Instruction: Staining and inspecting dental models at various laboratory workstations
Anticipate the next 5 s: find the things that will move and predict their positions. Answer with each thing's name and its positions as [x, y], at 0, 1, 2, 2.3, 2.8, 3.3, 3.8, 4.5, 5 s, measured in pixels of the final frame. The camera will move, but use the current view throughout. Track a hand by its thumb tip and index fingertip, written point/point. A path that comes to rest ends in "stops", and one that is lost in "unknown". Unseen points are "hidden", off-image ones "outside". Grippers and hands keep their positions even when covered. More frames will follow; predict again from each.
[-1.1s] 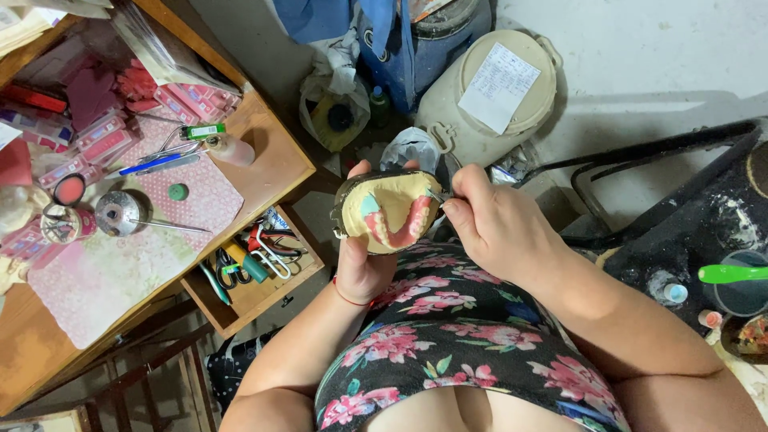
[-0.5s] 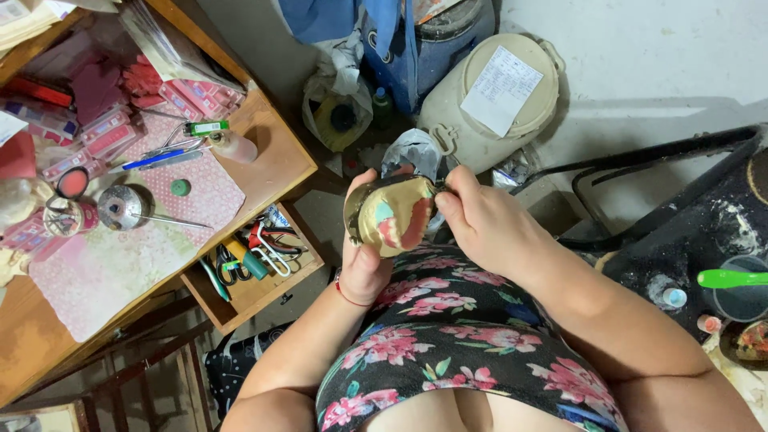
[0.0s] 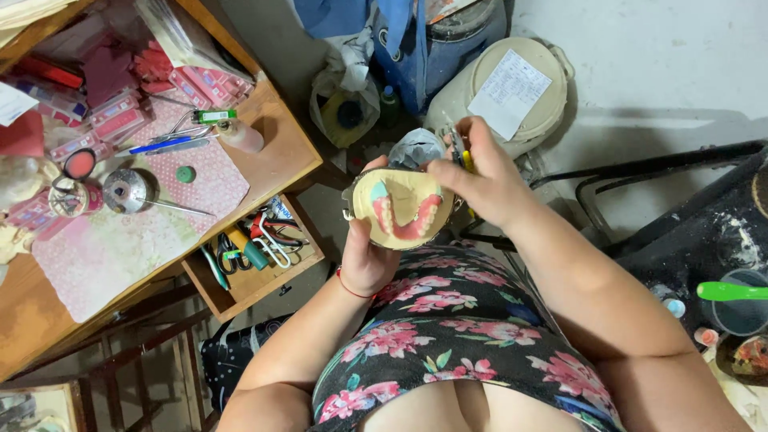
denture model in metal flask: [401, 209] [406, 213] [273, 295] [160, 369] [215, 325] [286, 282] [347, 258] [401, 249] [388, 244]
yellow utility knife: [462, 160] [464, 138] [378, 203] [274, 230] [256, 302] [321, 262] [370, 230] [432, 189] [468, 188]
left hand: [350, 221]/[383, 163] [373, 211]/[404, 164] [232, 290]/[271, 261] [107, 386]/[172, 312] [183, 342]/[217, 278] [255, 296]/[300, 240] [337, 286]/[354, 213] [360, 238]/[415, 212] [340, 220]/[400, 207]
right hand: [435, 164]/[448, 144] [463, 149]/[465, 141] [375, 212]/[370, 185] [281, 240]/[271, 220] [253, 307]/[278, 283] [324, 270]/[349, 254] [369, 236]/[391, 231] [411, 196]/[428, 176] [439, 188]/[441, 172]

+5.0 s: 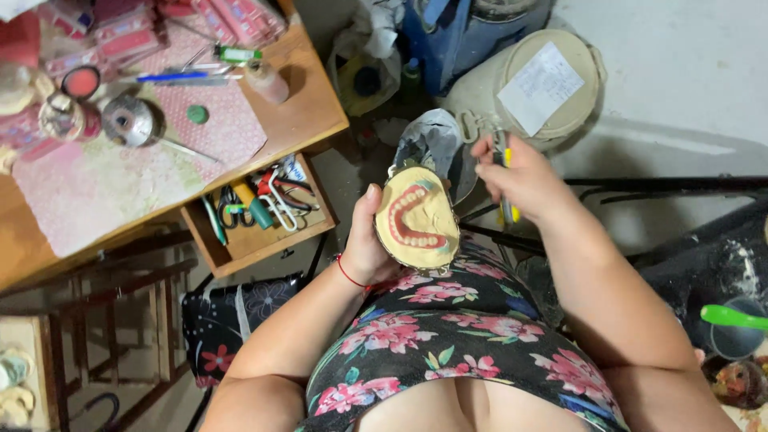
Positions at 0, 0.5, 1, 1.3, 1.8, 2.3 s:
denture model in metal flask: [418, 220] [395, 221] [306, 246] [226, 271] [224, 276] [466, 341]
yellow utility knife: [506, 174] [453, 191] [411, 185] [275, 128] stops
left hand: [373, 186]/[434, 183] [358, 191]/[402, 193] [258, 241]/[294, 215] [168, 281]/[219, 238] [176, 248]/[248, 235] [484, 289]/[477, 311]
right hand: [475, 170]/[479, 154] [424, 190]/[435, 162] [395, 192]/[412, 176] [274, 137]/[260, 126] [342, 182]/[322, 152] [463, 375]/[516, 333]

